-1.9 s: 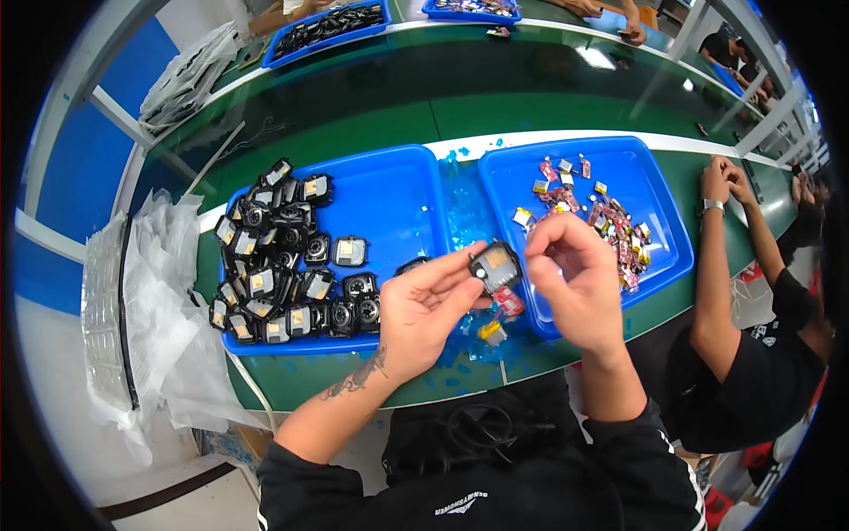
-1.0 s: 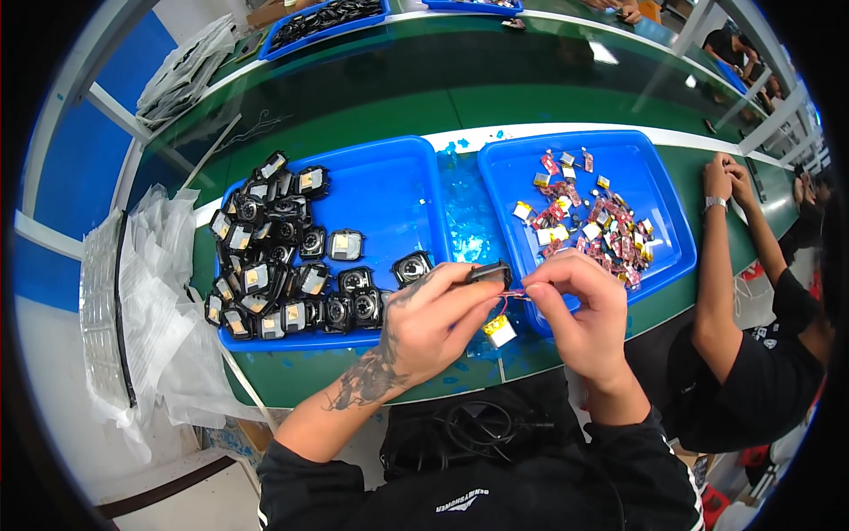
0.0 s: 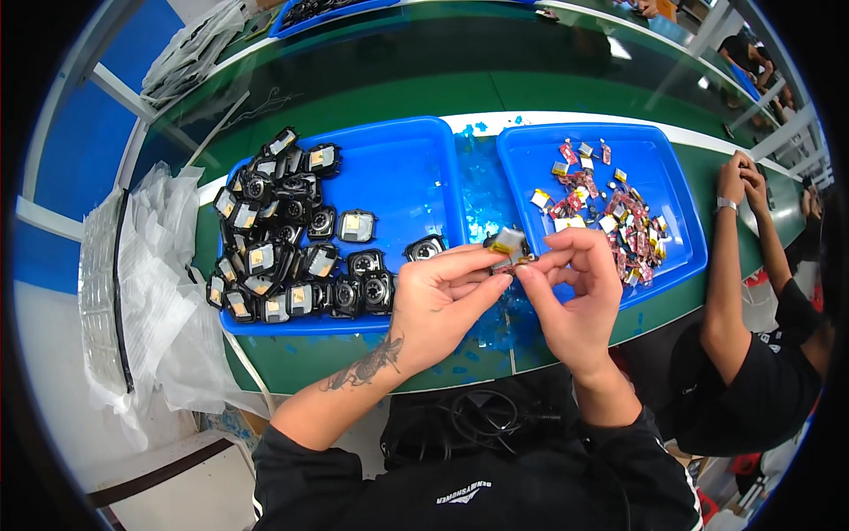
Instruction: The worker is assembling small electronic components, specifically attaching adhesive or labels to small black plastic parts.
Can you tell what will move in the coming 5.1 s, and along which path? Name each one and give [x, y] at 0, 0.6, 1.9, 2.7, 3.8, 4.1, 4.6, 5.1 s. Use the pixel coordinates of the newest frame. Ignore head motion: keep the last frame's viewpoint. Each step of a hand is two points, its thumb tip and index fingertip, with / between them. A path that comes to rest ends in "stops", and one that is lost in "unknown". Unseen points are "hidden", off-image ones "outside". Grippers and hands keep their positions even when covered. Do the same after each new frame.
black smartwatch case: [509, 247] [485, 135] [592, 80] stops
red circuit board with battery: [505, 260] [469, 140] [583, 73] stops
black smartwatch case: [356, 227] [356, 227] [390, 169] [452, 214] [479, 255] [485, 261] [469, 236] [489, 230]
red circuit board with battery: hidden hidden hidden hidden [521, 285] [523, 288] [503, 263] [491, 264]
left hand: [502, 282]/[508, 252] [485, 270]/[453, 194] [299, 88]/[302, 46] [449, 223]/[458, 192] [504, 292]/[503, 277] [506, 293]/[504, 279] [492, 267]/[497, 250] [487, 264]/[489, 207]
right hand: [523, 271]/[546, 237] [507, 151]/[513, 108] [385, 173]/[400, 167] [621, 186]/[624, 174] [532, 283]/[528, 279] [521, 256]/[511, 246] [512, 255]/[510, 240] [502, 253]/[499, 235]

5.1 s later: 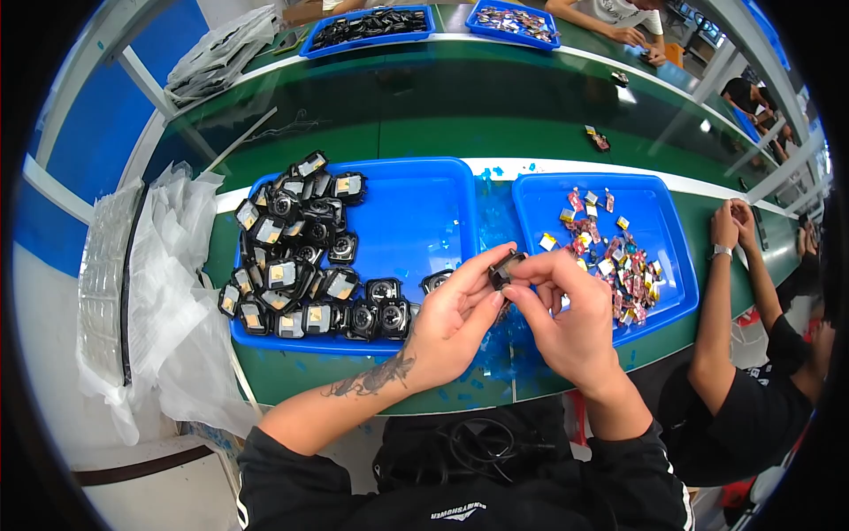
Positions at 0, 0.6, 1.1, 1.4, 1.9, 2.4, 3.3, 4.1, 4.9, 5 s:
black smartwatch case: [507, 269] [514, 273] [507, 268] [512, 279] [514, 288] [513, 294] [513, 289] [540, 134] [581, 139] [581, 139]
red circuit board with battery: [504, 300] [510, 317] [511, 311] [533, 317] [531, 324] [529, 324] [503, 292] [531, 129] [574, 133] [574, 133]
black smartwatch case: [438, 283] [438, 283] [438, 283] [438, 283] [438, 283] [438, 283] [438, 283] [438, 283] [443, 245] [459, 258]
left hand: [500, 300]/[505, 248] [502, 307]/[513, 252] [498, 293]/[496, 237] [504, 314]/[532, 286] [513, 319]/[532, 293] [511, 325]/[525, 305] [511, 312]/[490, 238] [536, 369]/[575, 383] [435, 252]/[454, 226] [453, 260]/[476, 245]
right hand: [516, 291]/[515, 274] [516, 291]/[525, 287] [512, 320]/[530, 297] [545, 312]/[543, 288] [539, 334]/[546, 315] [547, 323]/[549, 314] [520, 302]/[533, 259] [528, 127]/[541, 112] [472, 278]/[473, 264] [499, 282]/[506, 265]

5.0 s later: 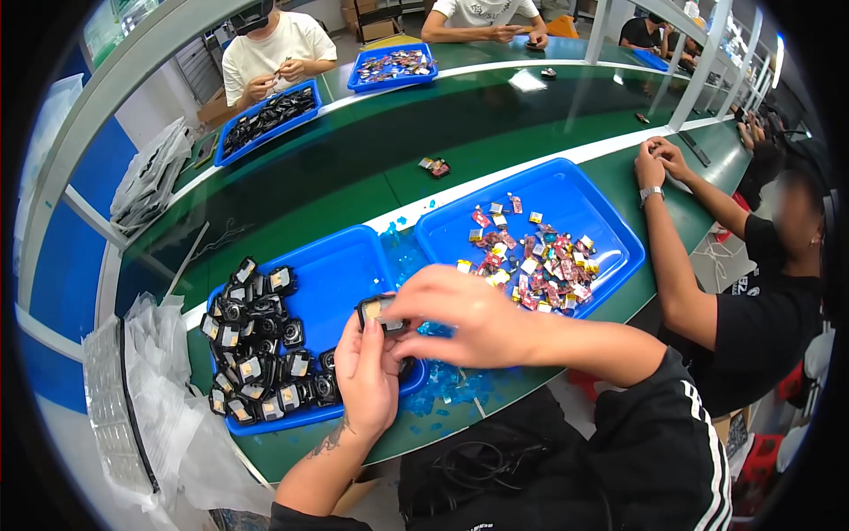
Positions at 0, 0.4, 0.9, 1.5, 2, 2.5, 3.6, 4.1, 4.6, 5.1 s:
black smartwatch case: [381, 313] [398, 323] [409, 333] [407, 323] [410, 324] [428, 314] [425, 313] [399, 301] [369, 296] [410, 318]
red circuit board with battery: hidden hidden [459, 330] [452, 346] [455, 347] [440, 336] [433, 357] [429, 318] [435, 305] [431, 322]
left hand: [368, 318]/[387, 299] [400, 324]/[392, 295] [442, 351]/[449, 321] [439, 343]/[438, 332] [446, 349]/[448, 336] [421, 332]/[414, 292] [414, 330]/[399, 289] [388, 316]/[379, 287] [361, 305]/[353, 276] [442, 339]/[441, 323]
right hand: [413, 323]/[409, 308] [503, 230]/[501, 219] [465, 340]/[459, 309] [455, 340]/[448, 311] [453, 337]/[446, 331] [451, 321]/[438, 308] [436, 340]/[444, 289] [485, 314]/[486, 295] [460, 312]/[454, 302] [446, 316]/[439, 308]

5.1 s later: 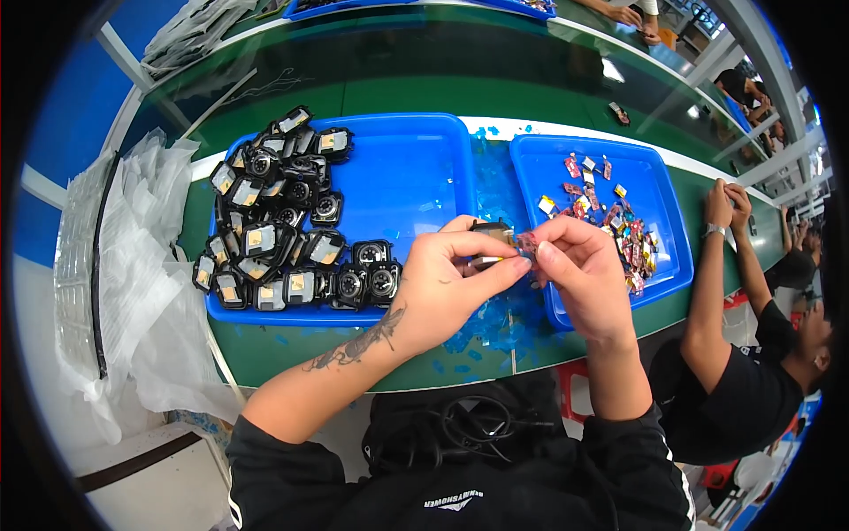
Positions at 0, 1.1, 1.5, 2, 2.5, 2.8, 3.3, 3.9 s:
black smartwatch case: [491, 235] [509, 246] [524, 244] [526, 244] [532, 263] [534, 260] [503, 230] [517, 232]
red circuit board with battery: [520, 248] [531, 285] [525, 288] [526, 288] [520, 299] [518, 305] [486, 325] [521, 349]
left hand: [517, 273]/[520, 254] [501, 258]/[501, 202] [508, 273]/[519, 220] [509, 273]/[517, 222] [511, 284]/[525, 234] [511, 269]/[527, 242] [488, 230]/[502, 212] [500, 239]/[511, 209]
right hand: [536, 249]/[528, 237] [548, 270]/[545, 252] [534, 260]/[541, 252] [534, 260]/[539, 249] [538, 272]/[560, 277] [529, 274]/[557, 247] [526, 305]/[539, 291] [532, 329]/[540, 314]

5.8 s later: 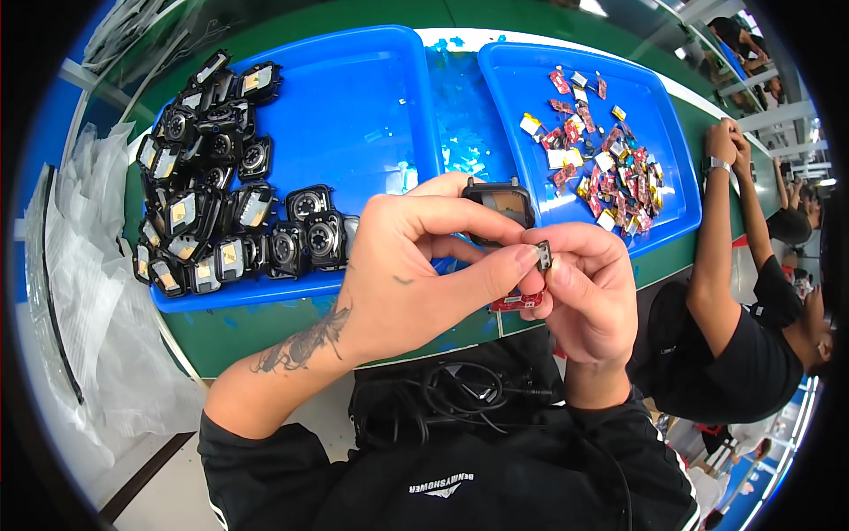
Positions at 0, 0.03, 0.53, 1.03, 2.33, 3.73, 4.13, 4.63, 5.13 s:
red circuit board with battery: [520, 297] [520, 297] [525, 282] [527, 273] [526, 281] [528, 278] [525, 279] [528, 264] [529, 255]
left hand: [519, 261]/[526, 238] [519, 262]/[526, 239] [516, 267]/[521, 245] [513, 258]/[518, 244] [519, 262]/[525, 260] [509, 262]/[513, 239] [510, 267]/[513, 246] [512, 264]/[513, 249] [511, 256]/[509, 242]
right hand: [559, 270]/[528, 231] [559, 271]/[528, 232] [541, 271]/[525, 240] [533, 267]/[533, 246] [548, 267]/[540, 243] [546, 265]/[536, 242] [540, 266]/[535, 250] [528, 269]/[533, 255] [526, 269]/[540, 253]

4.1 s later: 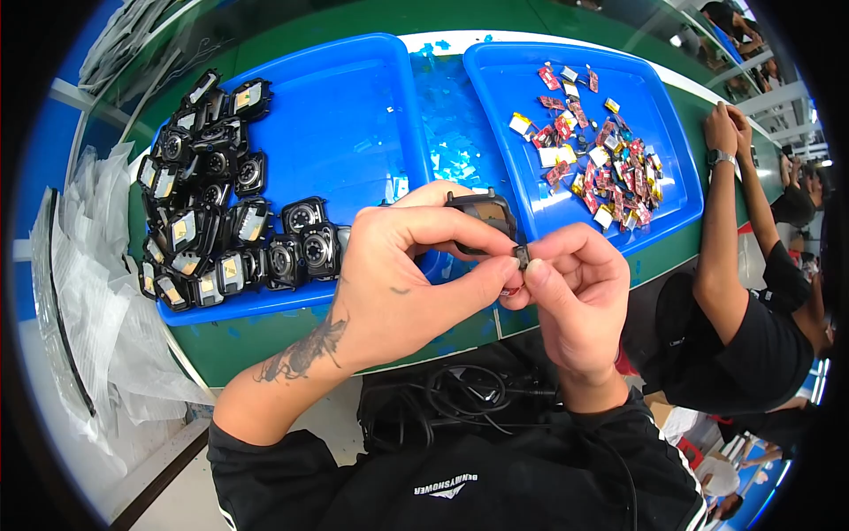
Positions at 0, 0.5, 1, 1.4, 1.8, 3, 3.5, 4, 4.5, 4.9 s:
black smartwatch case: [482, 220] [477, 217] [479, 214] [481, 218] [507, 209] [510, 210] [510, 208] [528, 232] [507, 209] [474, 196]
red circuit board with battery: [515, 281] [518, 266] [520, 257] [519, 262] [526, 267] [531, 270] [503, 262] [508, 273] [505, 282] [474, 254]
left hand: [501, 270]/[503, 248] [502, 267]/[503, 251] [501, 258]/[500, 245] [500, 266]/[501, 248] [503, 253]/[517, 203] [490, 241]/[496, 179] [490, 249]/[503, 182] [492, 261]/[510, 206] [472, 208]/[494, 188] [447, 188]/[467, 168]
right hand: [532, 267]/[526, 252] [519, 271]/[524, 257] [518, 271]/[531, 254] [524, 270]/[532, 254] [541, 257]/[544, 216] [530, 248]/[536, 223] [517, 237]/[520, 221] [522, 241]/[544, 188] [498, 220]/[490, 174] [486, 290]/[504, 251]

